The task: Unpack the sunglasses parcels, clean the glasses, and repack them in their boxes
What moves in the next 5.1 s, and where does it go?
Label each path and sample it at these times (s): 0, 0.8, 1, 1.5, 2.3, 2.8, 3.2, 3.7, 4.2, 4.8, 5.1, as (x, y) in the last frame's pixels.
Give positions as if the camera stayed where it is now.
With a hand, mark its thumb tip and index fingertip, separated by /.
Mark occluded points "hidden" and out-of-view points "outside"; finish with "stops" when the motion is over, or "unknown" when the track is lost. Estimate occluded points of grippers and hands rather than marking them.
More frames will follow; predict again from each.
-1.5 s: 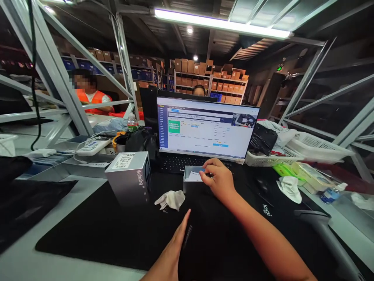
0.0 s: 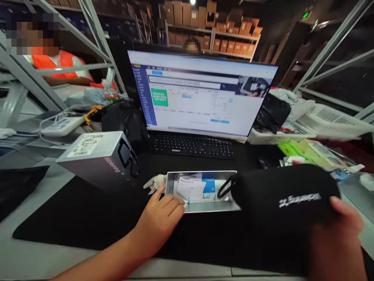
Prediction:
black Wakening glasses case: (286, 199) (270, 171) (268, 173) (271, 174) (263, 178) (242, 200) (252, 201) (234, 207) (208, 215) (228, 214) (205, 218)
silver inner box tray: (202, 192) (210, 222) (211, 222) (213, 225) (210, 216) (208, 223) (207, 222) (203, 225) stops
small white Wakening packet: (189, 189) (191, 211) (191, 211) (191, 220) (191, 215) (193, 217) (198, 221) (189, 221) hidden hidden hidden
left hand: (180, 208)/(183, 216) (183, 250)/(193, 238) (185, 245)/(188, 233) (175, 253)/(190, 242) (189, 240)/(189, 239) (184, 241)/(182, 240) (183, 258)/(192, 235) (180, 241)/(185, 226) (175, 258)/(168, 197) (184, 251)/(168, 191) (187, 250)/(168, 199)
right hand: (328, 192)/(309, 172) (300, 174)/(292, 165) (296, 173)/(291, 165) (296, 174)/(291, 166) (296, 182)/(287, 167) (281, 201)/(273, 178) (296, 203)/(279, 181) (269, 200)/(260, 180) (236, 213)/(240, 184) (253, 206)/(259, 188) (229, 209)/(234, 196)

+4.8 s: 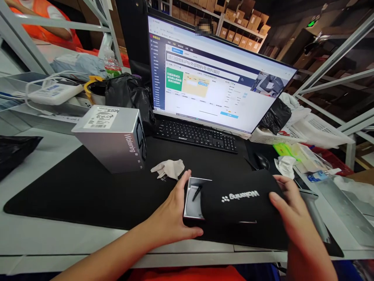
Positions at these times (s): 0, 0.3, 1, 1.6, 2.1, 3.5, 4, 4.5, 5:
black Wakening glasses case: (241, 198) (217, 201) (212, 201) (215, 202) (210, 201) (245, 187) (248, 192) (230, 186) (221, 183)
silver inner box tray: (217, 205) (214, 205) (211, 204) (214, 204) (209, 202) (242, 188) (245, 190) (224, 191) (211, 184)
silver box sleeve with sunglasses picture: (113, 139) (113, 139) (113, 139) (113, 139) (113, 139) hidden (160, 171) (141, 151) (149, 156)
left hand: (197, 228)/(186, 174) (198, 227)/(186, 181) (192, 218)/(203, 202) (201, 229)/(202, 214) (137, 149)/(73, 113) unknown
right hand: (269, 192)/(270, 178) (243, 194)/(244, 184) (233, 214)/(240, 210) (224, 231)/(233, 221) (225, 225)/(239, 216) (244, 172)/(247, 174) (245, 183)/(225, 193) (239, 208)/(233, 168) (217, 207)/(218, 175)

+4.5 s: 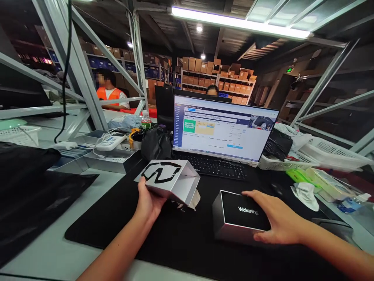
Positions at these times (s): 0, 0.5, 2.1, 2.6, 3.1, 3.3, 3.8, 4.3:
black Wakening glasses case: (245, 211) (235, 204) (235, 239) hidden hidden hidden hidden hidden
silver inner box tray: (241, 218) (226, 208) (238, 245) hidden hidden hidden hidden hidden
silver box sleeve with sunglasses picture: (168, 181) (173, 185) (171, 234) (203, 232) (204, 225) stops
crumpled white cleaning wipe: (193, 200) (193, 200) (193, 200) (193, 200) (193, 200) (195, 196) (155, 173) (154, 187)
black computer mouse: (278, 189) (278, 189) (278, 189) (278, 189) (278, 189) (278, 189) (278, 177) (274, 185)
thin black knife: (275, 199) (275, 199) (275, 199) (275, 199) (268, 190) (260, 177) (256, 181) (253, 184)
left hand: (146, 177)/(158, 173) (155, 182)/(162, 180) (147, 215)/(156, 199) (173, 202)/(173, 207) (180, 206)/(182, 188) (195, 203)/(199, 188) (157, 175)/(158, 176) (185, 180)/(190, 169)
right hand: (258, 234)/(245, 193) (235, 229)/(231, 196) (249, 224)/(241, 213) (239, 203)/(224, 193) (275, 196)/(270, 193) (264, 183)/(261, 178) (269, 177)/(270, 174) (270, 184)/(273, 177)

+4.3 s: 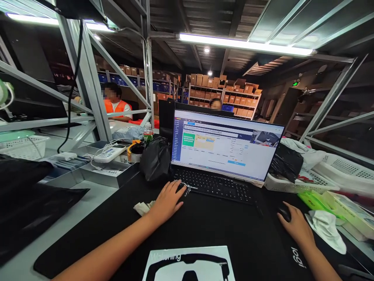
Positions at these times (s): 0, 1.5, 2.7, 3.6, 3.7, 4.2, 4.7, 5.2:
crumpled white cleaning wipe: (143, 208) (143, 208) hidden (152, 195) (156, 193) (143, 202) stops
left hand: (180, 200)/(186, 188) (192, 187)/(189, 181) unknown
right hand: (280, 211)/(283, 202) (278, 211)/(277, 204) (278, 213)/(279, 204) (278, 213)/(280, 204) (278, 213)/(281, 203) (277, 213)/(278, 203) (240, 197)/(238, 189) (198, 185)/(200, 181)

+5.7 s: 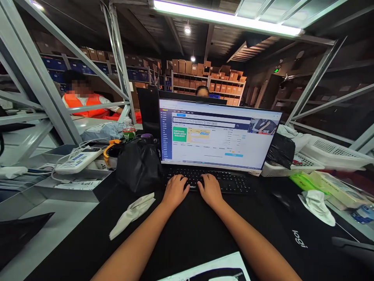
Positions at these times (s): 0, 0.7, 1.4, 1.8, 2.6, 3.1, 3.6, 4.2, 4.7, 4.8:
right hand: (200, 181)/(201, 176) (201, 183)/(199, 178) (194, 182)/(192, 178) (195, 180)/(194, 180) (198, 184)/(198, 178) (215, 177)/(210, 174) (217, 181)/(209, 181) (217, 181)/(207, 176) (218, 173)/(218, 171) (218, 175)/(214, 172)

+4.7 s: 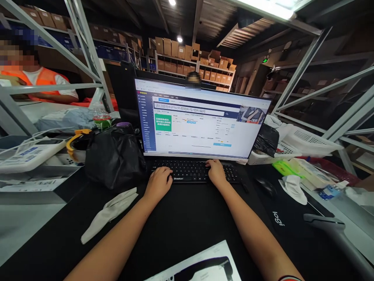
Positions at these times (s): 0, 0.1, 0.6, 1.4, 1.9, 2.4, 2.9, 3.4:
left hand: (169, 176)/(173, 173) (169, 176)/(173, 173) (171, 174)/(171, 170) (167, 176)/(170, 172) (171, 175)/(170, 173) (171, 176)/(171, 173) (172, 175)/(171, 174) (179, 178)/(181, 174)
right hand: (205, 164)/(205, 162) (205, 167)/(201, 163) (197, 174)/(188, 169) (180, 178)/(178, 176) (181, 177)/(180, 164) (186, 171)/(184, 162) (208, 175)/(205, 172) (260, 187)/(262, 176)

